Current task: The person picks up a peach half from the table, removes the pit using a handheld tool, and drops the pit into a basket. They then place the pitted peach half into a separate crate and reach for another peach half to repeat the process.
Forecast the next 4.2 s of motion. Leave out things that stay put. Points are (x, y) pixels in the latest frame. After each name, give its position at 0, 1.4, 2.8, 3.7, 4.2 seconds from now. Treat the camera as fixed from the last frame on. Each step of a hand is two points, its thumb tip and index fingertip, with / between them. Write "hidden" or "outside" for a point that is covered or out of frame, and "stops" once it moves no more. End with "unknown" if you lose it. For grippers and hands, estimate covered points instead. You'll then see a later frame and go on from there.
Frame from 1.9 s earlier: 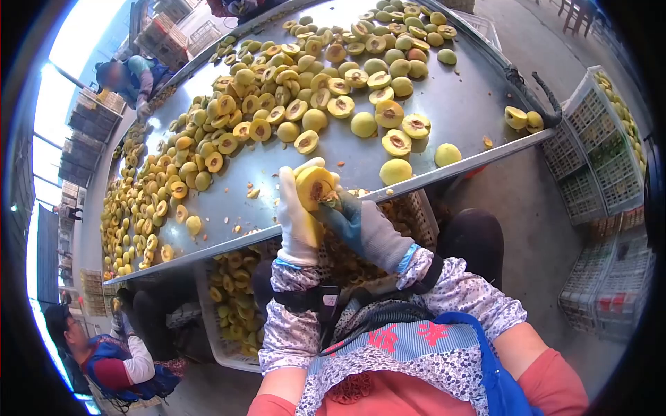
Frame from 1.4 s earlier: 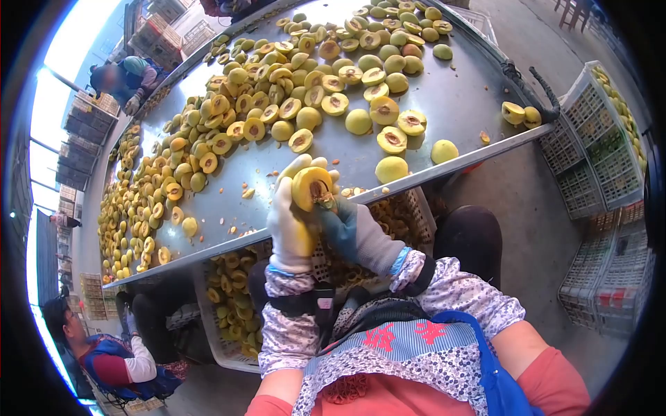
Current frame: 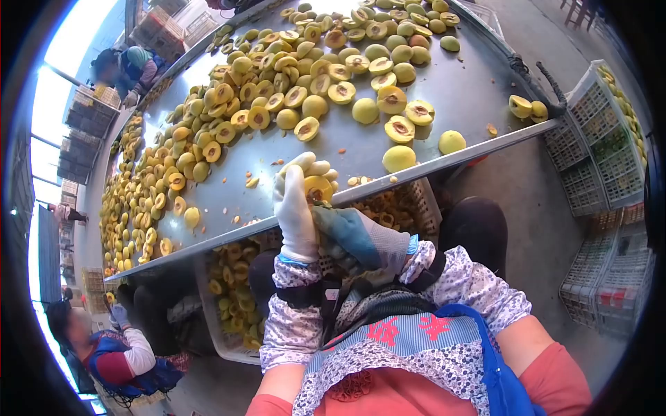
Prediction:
pitting tool with metal loop: (322, 206) (350, 205) (332, 194) (333, 202) (327, 206)
yellow peach half: (306, 129) (306, 127) (319, 179) (325, 178) (326, 182)
left hand: (290, 168)/(306, 158) (312, 125)/(298, 116) (283, 154)/(334, 156) (311, 170)/(317, 148) (299, 172)/(319, 157)
right hand: (315, 208)/(320, 246) (348, 219)/(356, 215) (327, 207)/(339, 199) (321, 209)/(317, 225) (320, 209)/(326, 240)

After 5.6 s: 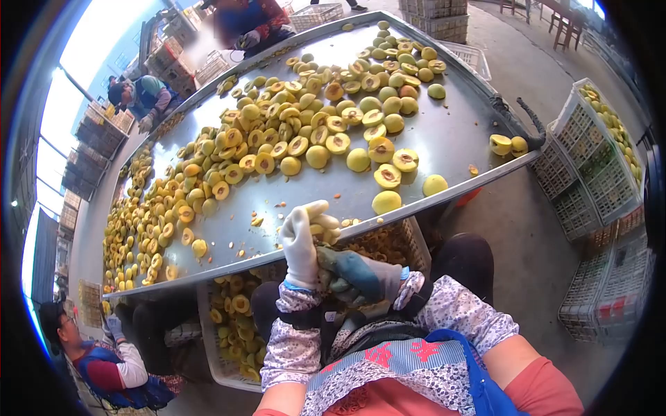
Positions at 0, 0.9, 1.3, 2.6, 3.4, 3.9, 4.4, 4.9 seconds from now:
pitting tool with metal loop: (324, 246) (320, 257) hidden hidden hidden (324, 258) (315, 267) (338, 250)
yellow peach half: (319, 233) (322, 245) (314, 239) (333, 240) (328, 241) (322, 242) (264, 246) hidden
left hand: (300, 207)/(324, 209) (300, 217)/(327, 224) (285, 217)/(312, 211) (313, 215)/(335, 217) (313, 218)/(328, 225) (304, 214)/(331, 221) (237, 226)/(254, 214) (278, 185)/(268, 171)
right hand: (320, 249)/(335, 280) (323, 290)/(321, 287) (307, 277)/(300, 280) (326, 262)/(321, 277) (330, 269)/(328, 287) (319, 258)/(324, 276) (313, 279)/(319, 294) (339, 264)/(347, 256)

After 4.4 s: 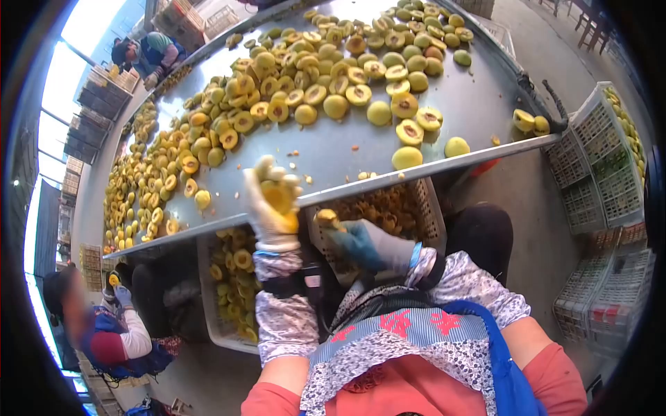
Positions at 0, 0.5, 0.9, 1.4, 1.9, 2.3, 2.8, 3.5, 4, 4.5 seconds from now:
pitting tool with metal loop: (329, 220) (354, 205) (365, 170) (355, 166) (345, 181) stops
yellow peach half: (335, 106) (335, 106) (331, 113) (340, 152) (336, 163) (337, 164) (334, 167) (333, 167) (332, 166) (326, 166)
left hand: (246, 171)/(267, 159) (295, 129)/(284, 115) (340, 121)/(330, 107) (317, 139)/(339, 130) (313, 141)/(335, 140) (317, 140)/(338, 143) (313, 145)/(334, 145) (309, 145)/(332, 144) (312, 145)/(333, 143) (294, 141)/(336, 140)
right hand: (326, 233)/(331, 250) (355, 219)/(363, 211) (362, 182)/(366, 176) (345, 173)/(346, 174) (336, 184)/(333, 199) (333, 189)/(331, 199) (333, 189)/(329, 196) (335, 187)/(336, 193) (329, 186)/(326, 197) (332, 186)/(336, 185)

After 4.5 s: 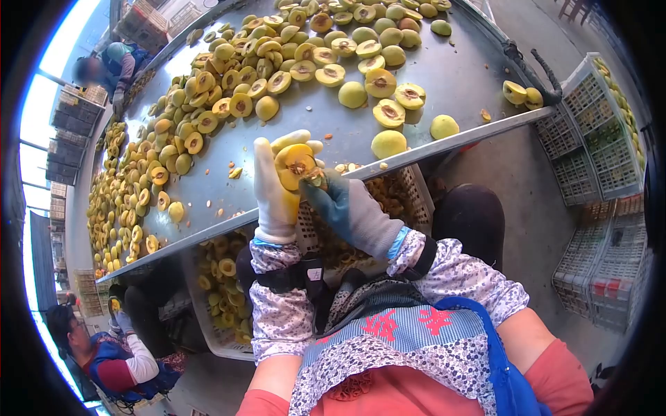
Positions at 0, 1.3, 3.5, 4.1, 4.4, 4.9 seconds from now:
pitting tool with metal loop: (315, 179) (318, 185) hidden (315, 217) (344, 226) (322, 187)
yellow peach half: (295, 166) (314, 166) (298, 187) (299, 196) (233, 214) hidden
left hand: (254, 142)/(303, 134) (292, 128)/(323, 139) (274, 163)/(308, 174) (264, 159)/(298, 167) (197, 192)/(219, 184) (275, 103)/(257, 88)
right hand: (304, 188)/(310, 184) (309, 195)/(311, 198) (310, 218)/(322, 237) (303, 224)/(315, 248) (334, 234)/(344, 235) (317, 204)/(325, 196)

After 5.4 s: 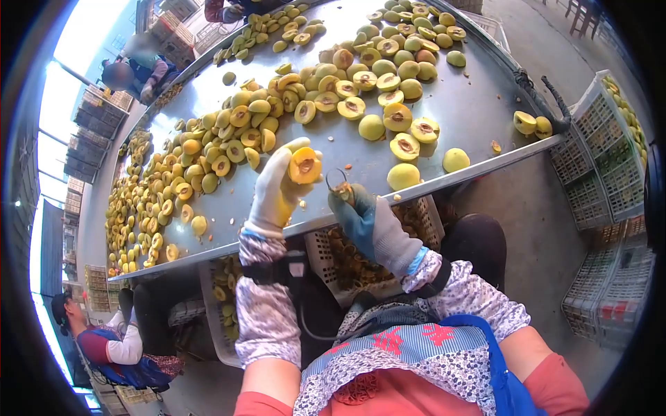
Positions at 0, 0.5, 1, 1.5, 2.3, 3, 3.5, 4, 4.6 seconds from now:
pitting tool with metal loop: (341, 189) (334, 200) (330, 208) (333, 220) (342, 234) (349, 218) (346, 205) (340, 209) (343, 213)
yellow peach half: (305, 165) (321, 189) (325, 194) (339, 201) hidden hidden hidden hidden hidden
yellow peach half: (252, 157) (252, 157) (252, 157) (252, 157) (252, 157) (285, 163) (325, 193) (328, 196) (337, 200)
left hand: (288, 152)/(307, 147) (298, 176)/(318, 166) (296, 169)/(328, 168) (321, 173)/(344, 189) (209, 211)/(206, 209) (281, 153)/(284, 144) (291, 170)/(323, 164) (294, 175)/(323, 170) (315, 176)/(335, 176)
right hand: (334, 202)/(336, 207) (324, 207)/(321, 219) (324, 216)/(322, 230) (323, 220)/(346, 254) (349, 246)/(357, 240) (343, 234)/(347, 233) (340, 213)/(345, 213) (333, 216)/(334, 217) (338, 218)/(339, 226)

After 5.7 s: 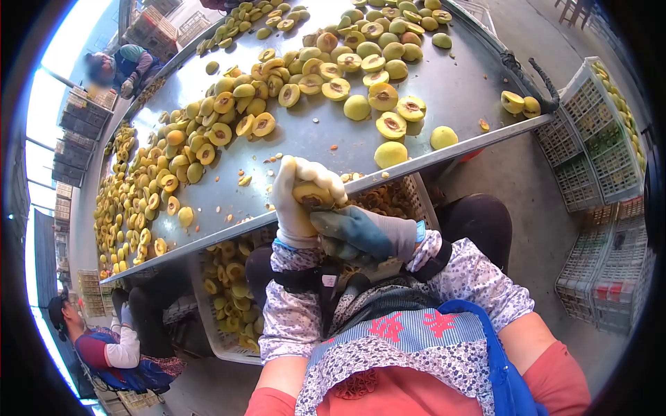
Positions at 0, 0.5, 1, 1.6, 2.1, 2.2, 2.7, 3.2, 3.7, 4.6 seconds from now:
pitting tool with metal loop: (315, 209) (346, 224) (319, 182) (309, 152) (303, 161) (305, 161) (308, 168) (296, 171) (301, 190) (336, 212)
yellow peach half: (312, 194) (227, 223) hidden hidden hidden hidden hidden hidden hidden hidden
yellow peach half: (263, 124) (263, 124) (263, 124) (278, 139) (278, 151) (278, 152) (290, 152) (288, 154) (296, 176) hidden
left hand: (283, 158)/(308, 175) (197, 205)/(215, 201) (252, 118)/(239, 107) (276, 127)/(280, 119) (247, 138)/(270, 123) (250, 138)/(273, 124) (270, 134)/(288, 130) (265, 133)/(299, 148) (270, 142)/(290, 170) (254, 166)/(244, 152)
right hand: (317, 221)/(326, 255) (348, 237)/(358, 230) (313, 196)/(319, 201) (305, 164)/(310, 167) (295, 170)/(304, 176) (297, 170)/(308, 179) (298, 173)/(302, 180) (292, 178)/(301, 206) (299, 202)/(304, 222) (343, 225)/(350, 218)

